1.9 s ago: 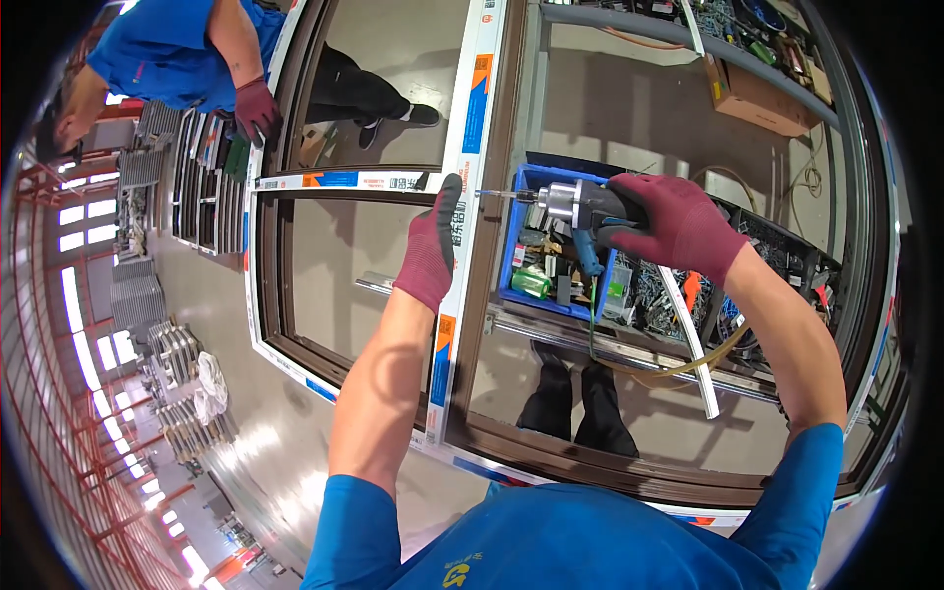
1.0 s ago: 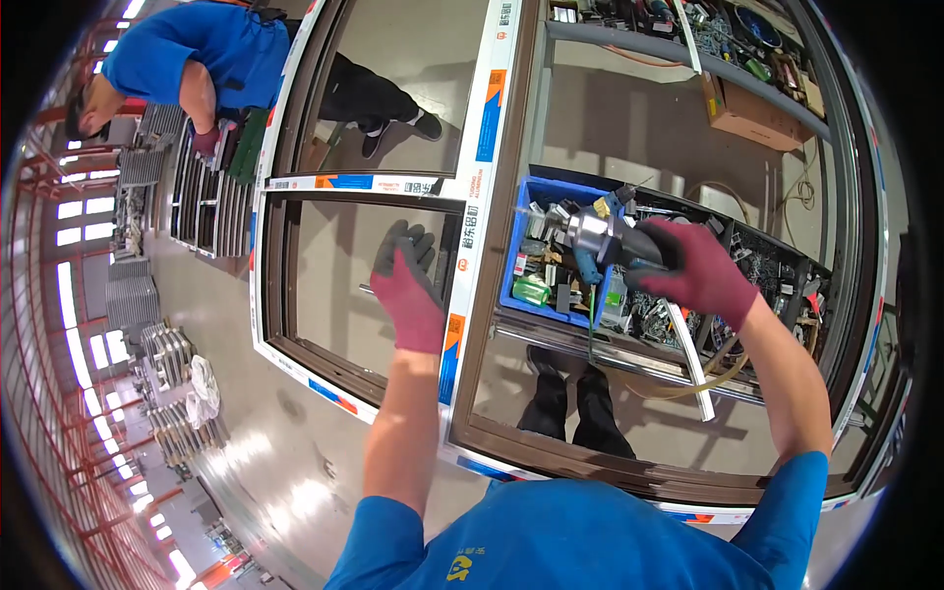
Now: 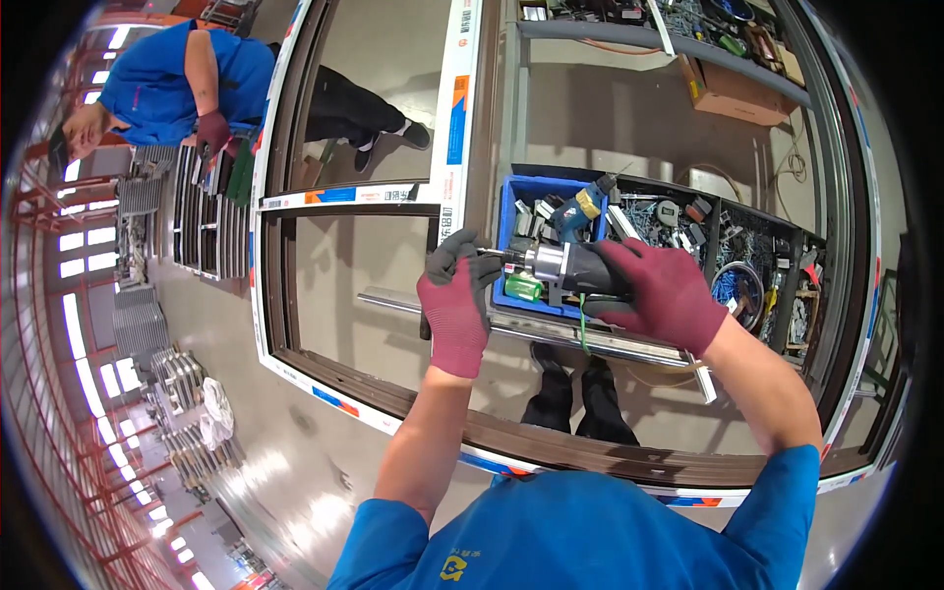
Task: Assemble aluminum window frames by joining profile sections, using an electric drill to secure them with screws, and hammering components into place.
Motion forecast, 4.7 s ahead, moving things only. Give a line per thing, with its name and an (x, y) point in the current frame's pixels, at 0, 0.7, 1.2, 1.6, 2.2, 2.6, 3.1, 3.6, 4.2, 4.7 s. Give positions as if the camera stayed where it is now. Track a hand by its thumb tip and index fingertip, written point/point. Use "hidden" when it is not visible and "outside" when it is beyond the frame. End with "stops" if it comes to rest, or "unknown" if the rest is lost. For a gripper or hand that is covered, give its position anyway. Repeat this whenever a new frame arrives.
black and silver pneumatic screwdriver: (575, 267) (592, 209) (577, 204) (577, 205) (561, 197) (547, 198) (564, 199) (644, 301) (639, 289) (637, 293)
blue screw: (478, 251) (495, 195) (483, 194) (484, 195) (478, 194) hidden hidden hidden hidden hidden
left hand: (469, 247)/(469, 231) (455, 252)/(445, 233) (432, 212)/(452, 224) (432, 209)/(452, 223) (434, 214)/(450, 231) (437, 216)/(450, 240) (446, 211)/(455, 239) (427, 178)/(455, 194) (427, 189)/(448, 225) (450, 186)/(420, 172)
right hand: (603, 315)/(605, 254) (617, 247)/(618, 194) (606, 235)/(603, 191) (605, 233)/(602, 191) (592, 231)/(588, 179) (579, 227)/(576, 183) (597, 235)/(597, 185) (642, 328)/(661, 310) (638, 332)/(649, 309) (657, 447)/(677, 421)

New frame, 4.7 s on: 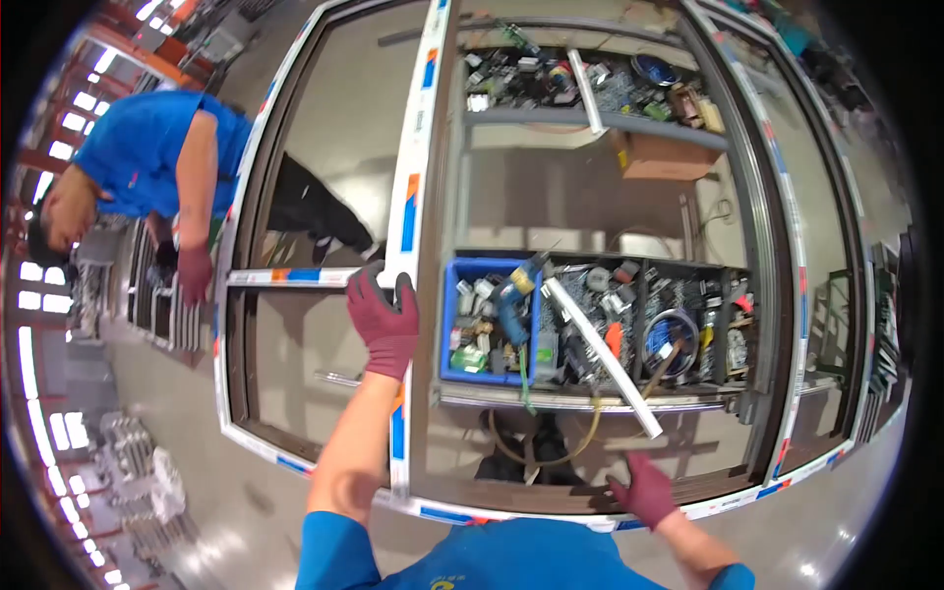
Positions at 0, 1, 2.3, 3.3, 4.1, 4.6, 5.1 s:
long white aluminum strip: (411, 125) hidden (444, 31) hidden hidden (830, 224) (824, 195)
left hand: (403, 272)/(378, 261) (392, 187)/(399, 189) (391, 232)/(385, 223) (617, 401)/(633, 385) (629, 512)/(629, 481) (621, 503)/(609, 485) (612, 507)/(603, 489)
right hand: (611, 484)/(626, 458) (593, 486)/(615, 465) (594, 476)/(613, 458) outside (833, 452)/(829, 451) (785, 272)/(780, 278) (770, 218)/(762, 226)

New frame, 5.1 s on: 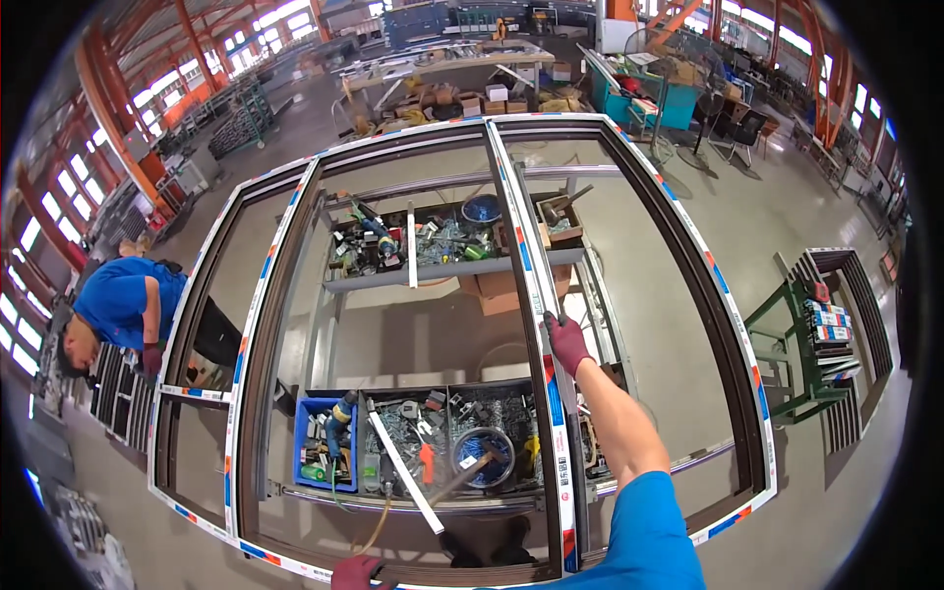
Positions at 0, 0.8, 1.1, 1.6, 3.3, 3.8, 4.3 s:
long white aluminum strip: (541, 273) (549, 269) (546, 260) (544, 256) (556, 244) stops
right hand: (548, 316)/(550, 326) (555, 304)/(552, 314) (552, 300)/(557, 300) (535, 312)/(557, 290) (628, 295)/(643, 298) (333, 344)/(306, 300) (557, 365)/(574, 325)

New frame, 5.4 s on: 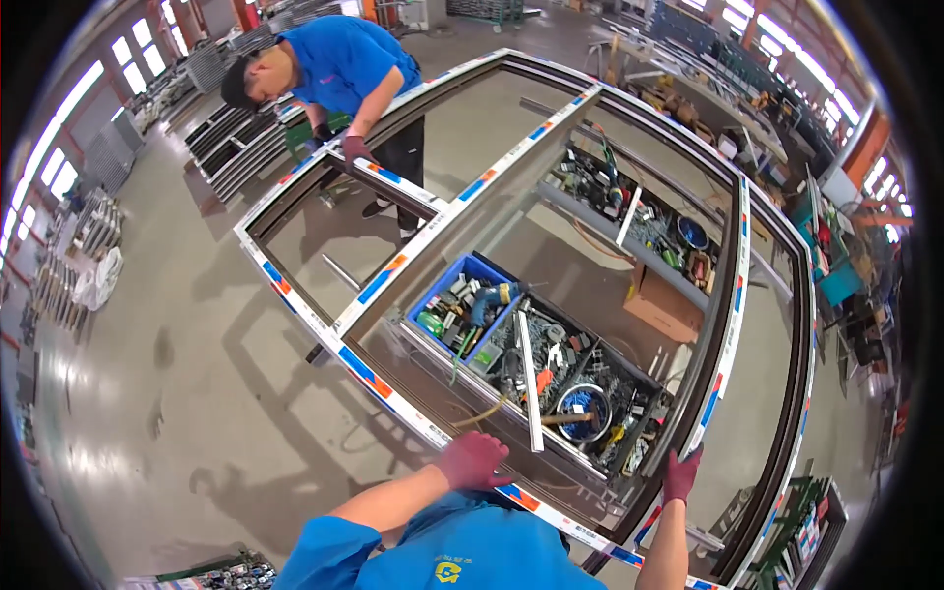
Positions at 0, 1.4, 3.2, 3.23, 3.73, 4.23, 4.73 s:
wooden-handled hammer: (562, 419) (562, 419) (695, 444) (696, 443) (694, 469) (692, 440) (693, 435)
small white metal block: hidden hidden (618, 465) (623, 463) (701, 451) (706, 412) (712, 407)
left hand: (510, 480)/(495, 456) (496, 499)/(494, 467) (626, 461)/(620, 442) (631, 459)/(626, 438) (702, 460)/(700, 440) (701, 424)/(721, 391) (705, 414)/(727, 384)
right hand: (672, 452)/(702, 443) (560, 409)/(585, 426) (707, 437)/(703, 432) (706, 440)/(703, 434) (702, 472)/(708, 462) (715, 421)/(713, 422) (719, 412)/(712, 416)

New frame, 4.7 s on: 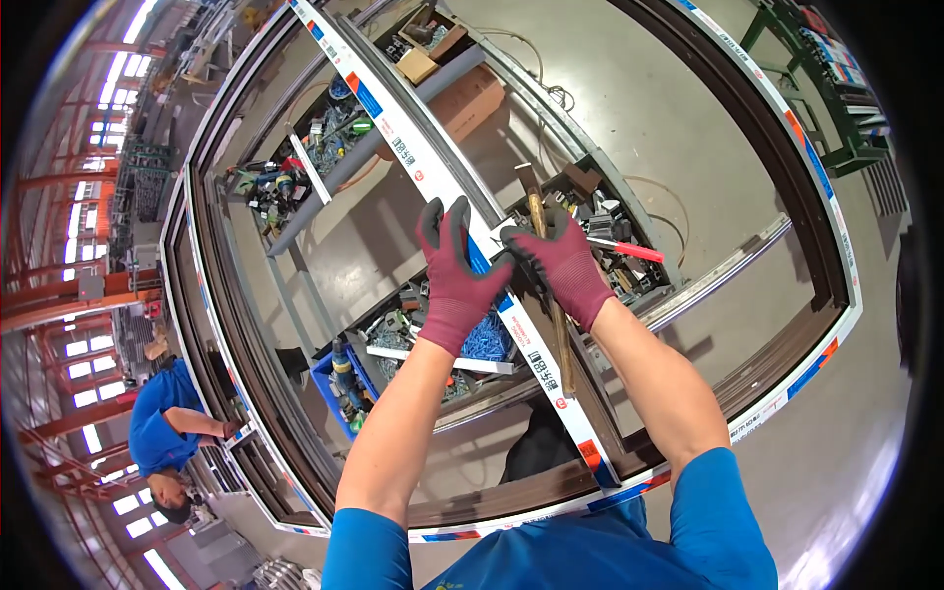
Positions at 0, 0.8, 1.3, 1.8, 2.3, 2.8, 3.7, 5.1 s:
blue electric drill with yellow tape: (344, 369) (344, 369) (344, 369) (344, 369) (344, 369) (344, 369) (344, 369) (301, 412)
wooden-handled hammer: (546, 265) (543, 263) (567, 265) (563, 268) (575, 272) (599, 296) (513, 409) (487, 366)
small white metal block: (503, 233) (502, 230) (508, 236) (506, 239) (499, 236) (496, 239) (478, 352) hidden
left hand: (503, 259)/(464, 202) (502, 258)/(505, 223) (509, 259)/(506, 227) (508, 258)/(504, 226) (504, 258)/(497, 226) (518, 251)/(508, 218) (487, 357)/(472, 350) (321, 448)/(318, 448)
right hand: (510, 235)/(529, 223) (507, 237)/(528, 222) (562, 248)/(561, 229) (566, 249)/(562, 240) (573, 247)/(571, 246) (600, 267)/(596, 266) (505, 397)/(509, 384) (373, 461)/(354, 414)

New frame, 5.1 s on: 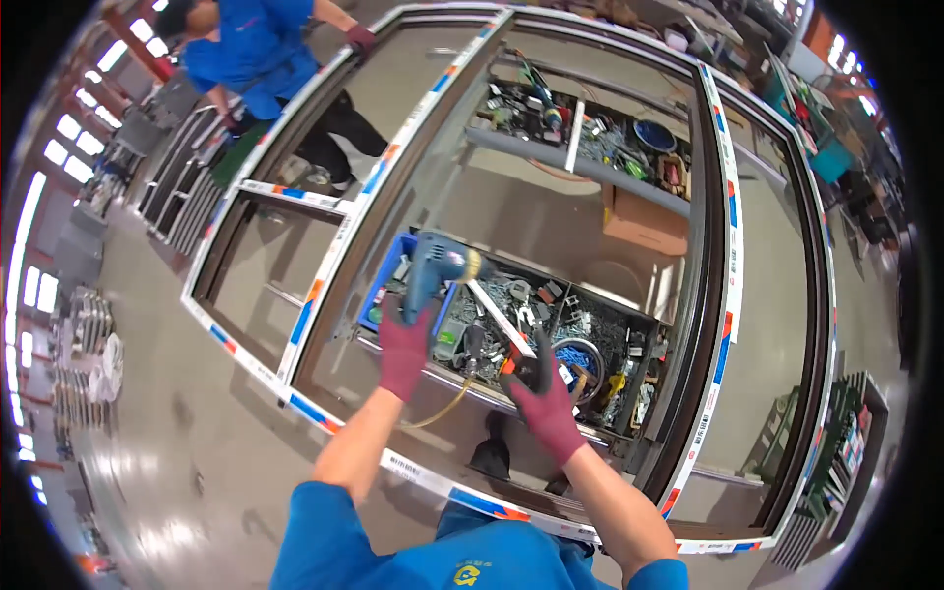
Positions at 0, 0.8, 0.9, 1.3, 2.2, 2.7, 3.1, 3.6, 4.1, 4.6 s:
blue electric drill with yellow tape: (440, 263) (803, 429) (834, 476) hidden (748, 395) (738, 387) (724, 388) (721, 392) (718, 404) (722, 401)
left hand: (423, 311)/(408, 305) (595, 489)/(609, 469) (549, 471)/(551, 454) (509, 443)/(512, 432) (685, 419)/(679, 400) (668, 403)/(657, 378) (668, 407)/(657, 384) (677, 408)/(676, 383) (681, 415)/(702, 387) (680, 419)/(691, 383)
right hand: (509, 384)/(540, 333) (834, 465)/(826, 426) (823, 515)/(831, 475) unknown

